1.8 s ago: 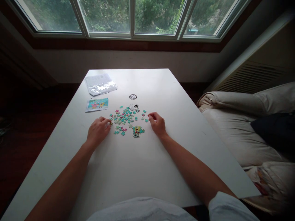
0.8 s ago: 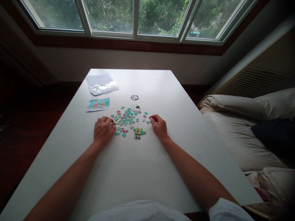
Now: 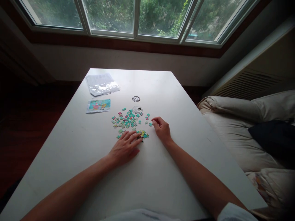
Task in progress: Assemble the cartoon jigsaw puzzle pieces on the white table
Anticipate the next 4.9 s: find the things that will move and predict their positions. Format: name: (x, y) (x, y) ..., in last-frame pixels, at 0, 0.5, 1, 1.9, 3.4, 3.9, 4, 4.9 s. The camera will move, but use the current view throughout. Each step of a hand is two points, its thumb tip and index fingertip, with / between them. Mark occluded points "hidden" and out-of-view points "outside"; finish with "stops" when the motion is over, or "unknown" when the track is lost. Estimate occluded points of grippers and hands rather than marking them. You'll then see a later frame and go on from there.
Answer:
partly assembled cartoon puzzle section: (143, 134) (142, 139) (140, 140) (144, 129) (139, 134) stops
small pink and teal puzzle piece: (142, 114) (136, 116) hidden hidden hidden hidden hidden hidden
left hand: (138, 149)/(143, 141) (136, 145)/(141, 142) (135, 145)/(138, 145) (138, 143)/(143, 135) (132, 121)/(133, 117) (132, 130)/(133, 128) stops
right hand: (154, 121)/(152, 122) (136, 118)/(135, 119) (131, 117)/(131, 117) (142, 121)/(143, 120) (140, 129)/(138, 124) (140, 127)/(138, 122) (139, 128)/(138, 123) (140, 137)/(137, 129)

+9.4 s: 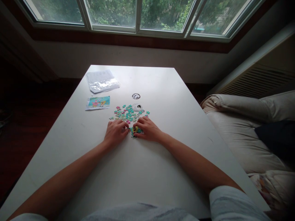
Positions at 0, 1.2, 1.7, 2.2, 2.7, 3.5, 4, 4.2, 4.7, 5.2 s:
right hand: (135, 135)/(134, 128) (141, 121)/(140, 121) (141, 121)/(140, 121) (142, 122)/(140, 121) (142, 122)/(139, 120) (140, 124)/(142, 123) (139, 126)/(142, 126) (140, 123)/(139, 119) (140, 124)/(140, 125) (139, 125)/(139, 124)

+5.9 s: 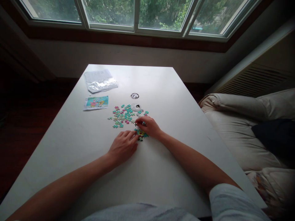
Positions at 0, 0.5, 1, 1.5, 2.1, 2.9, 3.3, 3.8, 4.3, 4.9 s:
partly assembled cartoon puzzle section: (141, 134) (140, 134) (140, 134) (140, 134) (142, 136) (142, 136) (142, 136) (139, 133) (139, 129) (138, 127)
left hand: (135, 144)/(139, 139) (134, 143)/(139, 138) (134, 143)/(140, 138) (134, 143)/(140, 138) (135, 141)/(139, 136) (135, 140)/(139, 136) (135, 140)/(138, 136) (133, 138)/(136, 134) (131, 136)/(135, 131) (130, 134)/(134, 127)
right hand: (139, 124)/(136, 124) (137, 126)/(135, 127) (137, 127)/(137, 127) (137, 126)/(135, 127) (144, 116)/(142, 114) (143, 116)/(142, 111) (145, 116)/(144, 115) (145, 116)/(145, 114) (145, 117)/(144, 115) (145, 119)/(143, 118)

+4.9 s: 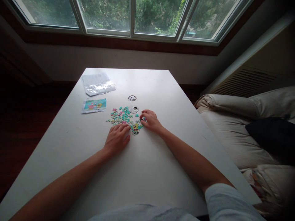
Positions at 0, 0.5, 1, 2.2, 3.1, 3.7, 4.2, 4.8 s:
left hand: (128, 136)/(132, 129) (129, 136)/(133, 130) (129, 136)/(133, 130) (127, 132)/(129, 130) (129, 136)/(134, 132) stops
right hand: (142, 121)/(141, 119) (144, 119)/(140, 118) (142, 121)/(141, 118) (134, 129)/(131, 128) (137, 125)/(135, 125) (149, 113)/(146, 112) (150, 116)/(148, 116) (145, 120)/(145, 120)

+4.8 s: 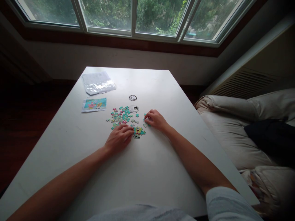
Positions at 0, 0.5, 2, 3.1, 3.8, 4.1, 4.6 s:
right hand: (146, 120)/(146, 120) (145, 120)/(144, 119) (143, 121)/(142, 120) (143, 121)/(142, 120) (143, 121)/(142, 120) (140, 128)/(139, 125) (138, 134)/(136, 128)

